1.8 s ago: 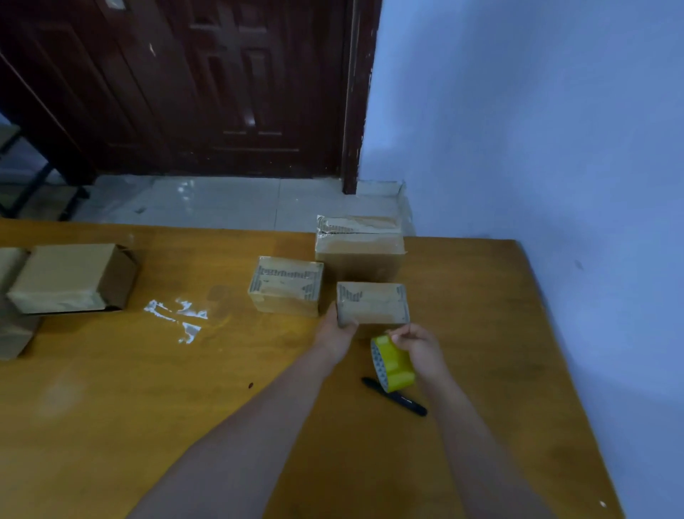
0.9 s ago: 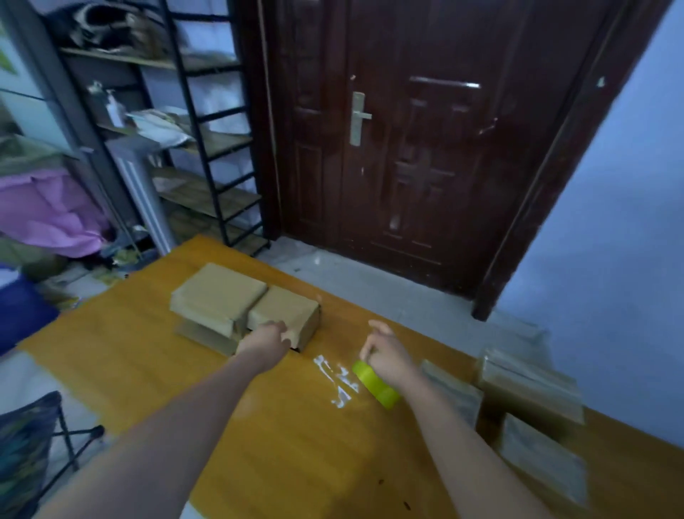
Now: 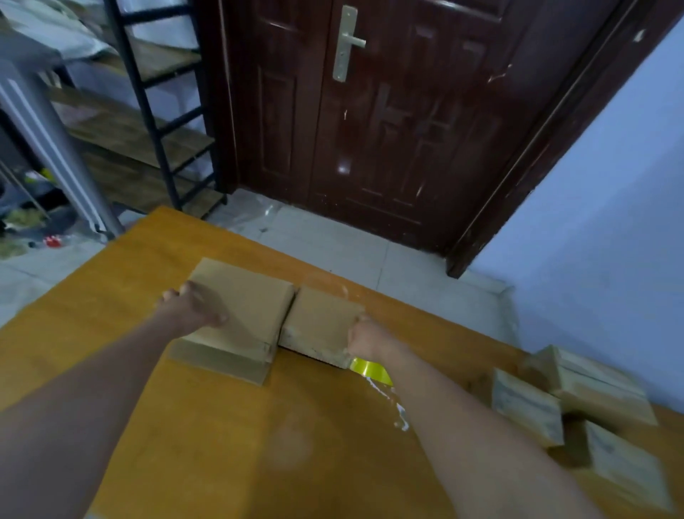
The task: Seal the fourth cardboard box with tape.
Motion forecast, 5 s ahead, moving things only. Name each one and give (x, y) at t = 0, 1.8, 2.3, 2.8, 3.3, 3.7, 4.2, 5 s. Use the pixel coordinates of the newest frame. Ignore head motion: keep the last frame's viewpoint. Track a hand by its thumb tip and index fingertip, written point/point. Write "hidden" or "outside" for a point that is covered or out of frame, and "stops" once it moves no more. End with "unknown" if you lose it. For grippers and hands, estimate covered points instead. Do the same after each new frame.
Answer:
yellow tape roll: (371, 371) outside outside outside outside outside outside outside
small printed cardboard box: (322, 326) outside outside outside outside stops
large plain cardboard box: (235, 316) (395, 440) stops
left hand: (228, 318)/(190, 286) outside/(533, 469) unknown
right hand: (352, 350)/(359, 353) outside outside outside outside outside outside outside

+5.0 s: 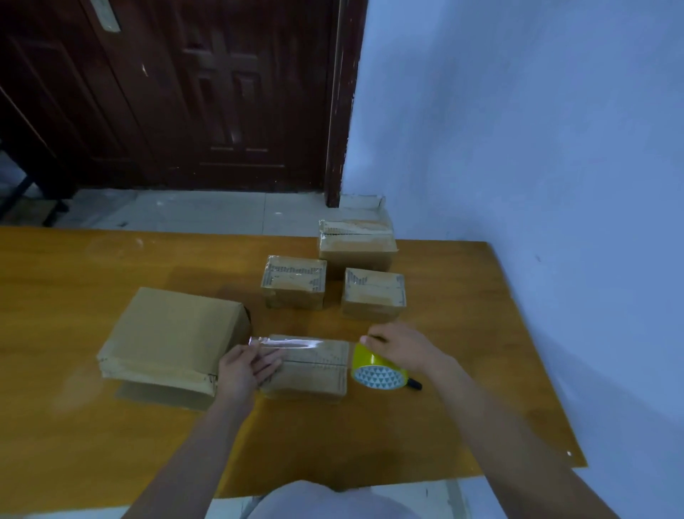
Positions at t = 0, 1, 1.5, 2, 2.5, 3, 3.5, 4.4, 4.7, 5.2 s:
yellow tape roll: (378, 366) (367, 373) (377, 383) (372, 392) (374, 413) (379, 413) (379, 413) (374, 414) (373, 413) (385, 411)
small printed cardboard box: (306, 367) (306, 367) (319, 357) (331, 348) (324, 344) (324, 343) (324, 344) (321, 344) (322, 342) (313, 341)
black pen: (411, 383) (411, 383) (411, 383) (411, 383) (411, 383) (385, 371) (379, 386) (411, 373) stops
left hand: (258, 340)/(267, 350) (252, 346)/(255, 366) unknown
right hand: (359, 337)/(379, 353) (343, 347)/(351, 351) (358, 354)/(373, 370) (366, 357)/(369, 378) (363, 390)/(372, 413) (388, 373)/(391, 363) (381, 387)/(381, 381) (359, 386)/(359, 385) (359, 392)/(360, 391) (381, 393)/(381, 392)

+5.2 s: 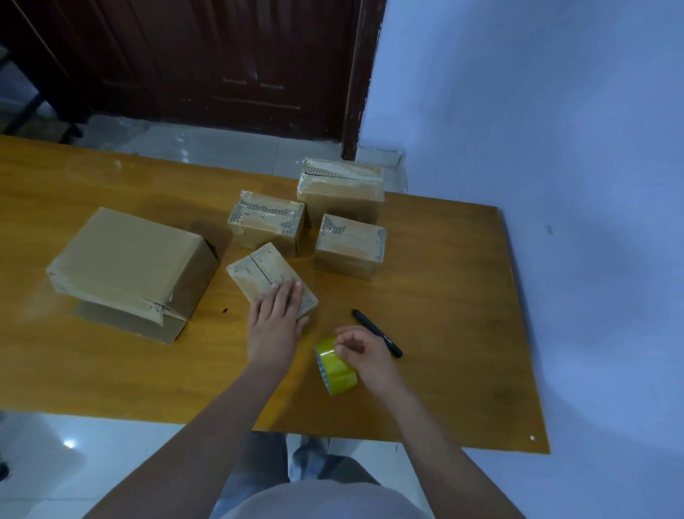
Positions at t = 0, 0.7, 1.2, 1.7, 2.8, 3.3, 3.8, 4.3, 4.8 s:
yellow tape roll: (336, 366) (360, 328) (330, 285) (316, 324) (307, 366) (305, 373) (313, 380) (311, 378) (311, 373)
small printed cardboard box: (271, 285) (275, 323) stops
left hand: (302, 329)/(292, 292) (365, 286)/(354, 286) (316, 235)/(305, 254) (319, 264)/(303, 281) (311, 275)/(303, 290) (312, 277)/(300, 292) (314, 275)/(304, 291) (313, 274)/(303, 290) (317, 271)/(309, 285)
right hand: (335, 348)/(332, 346) (354, 291)/(354, 286) (348, 258)/(336, 253) (307, 308)/(310, 326) (307, 350)/(306, 354) (313, 341)/(306, 357) (314, 350)/(310, 371) (312, 350)/(311, 363) (312, 349)/(312, 359)

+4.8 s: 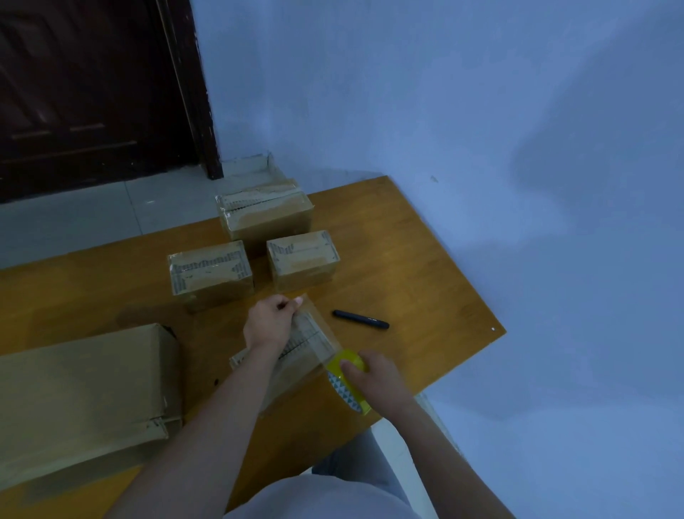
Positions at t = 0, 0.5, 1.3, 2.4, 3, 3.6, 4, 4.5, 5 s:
yellow tape roll: (348, 381) (349, 385) (331, 375) (324, 387) (324, 387) (324, 387) (324, 387) (326, 389) (325, 393)
small printed cardboard box: (285, 358) (293, 359) (278, 344) (270, 336) stops
black pen: (360, 319) (360, 319) (360, 319) (360, 319) (362, 344) (339, 360) (360, 349) (354, 346) (354, 346)
left hand: (297, 295)/(296, 311) (303, 305)/(299, 320) (298, 282)/(300, 278) (328, 357)/(295, 305) (329, 357)/(296, 305) (327, 357)/(295, 306) (328, 358)/(295, 306) (330, 360)/(296, 307) (318, 338)/(295, 307)
right hand: (341, 360)/(343, 369) (342, 364)/(343, 373) (326, 361)/(325, 370) (343, 333)/(350, 342) (359, 349)/(357, 342) (341, 366)/(340, 357) (359, 352)/(363, 349) (326, 363)/(318, 357) (323, 362)/(320, 364)

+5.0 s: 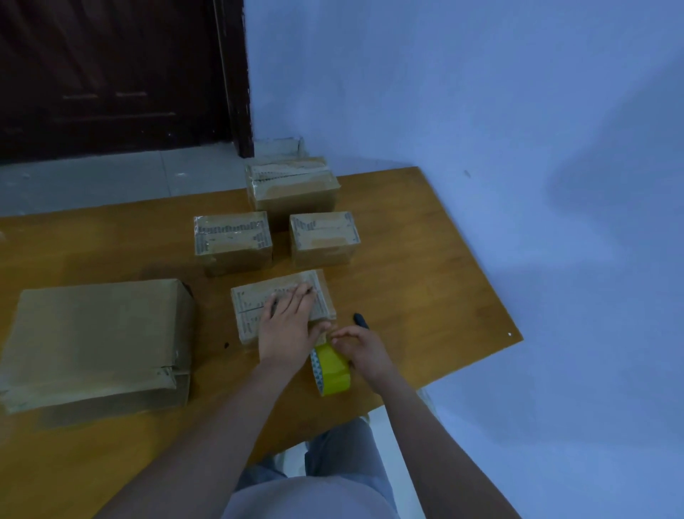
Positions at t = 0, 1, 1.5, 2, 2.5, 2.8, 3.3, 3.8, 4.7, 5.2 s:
yellow tape roll: (330, 368) (352, 363) (352, 364) (348, 368) (344, 368) (344, 369) (342, 372) (341, 373) (362, 354) (353, 320)
small printed cardboard box: (283, 308) (275, 316) (271, 319) (272, 320) (272, 321) (271, 320) (268, 318) stops
left hand: (330, 315)/(311, 282) (326, 307)/(313, 272) (324, 294)/(314, 286) (324, 287)/(318, 290) (332, 289)/(323, 296) (333, 298)/(321, 307) (316, 346)/(309, 341) (313, 334)/(329, 325) (295, 343)/(309, 290) (340, 278)/(331, 288)
right hand: (332, 339)/(328, 340) (352, 336)/(349, 339) (351, 339)/(348, 339) (347, 341)/(343, 340) (345, 338)/(341, 339) (347, 338)/(342, 340) (345, 339)/(341, 341) (346, 342)/(341, 344) (363, 321)/(359, 323) (345, 272)/(339, 272)

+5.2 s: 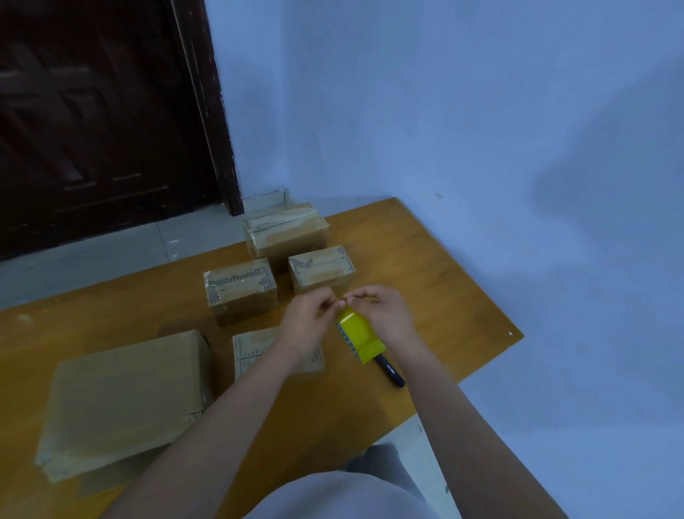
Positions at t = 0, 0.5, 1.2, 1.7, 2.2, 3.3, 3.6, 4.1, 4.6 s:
yellow tape roll: (360, 335) (329, 312) (339, 385) (333, 390) (329, 395) (327, 394) (327, 392) (328, 393) (323, 387)
left hand: (342, 302)/(336, 312) (310, 283)/(307, 293) (306, 285)/(305, 299) (309, 304)/(303, 315) (311, 304)/(306, 313) (309, 303)/(304, 312) (310, 310)/(303, 318) (299, 321)/(297, 328) (306, 323)/(304, 323)
right hand: (346, 296)/(341, 296) (323, 309)/(317, 311) (328, 345)/(343, 375) (323, 370)/(326, 390) (319, 373)/(321, 394) (319, 372)/(319, 387) (318, 371)/(318, 384) (313, 370)/(317, 386) (311, 364)/(321, 380)

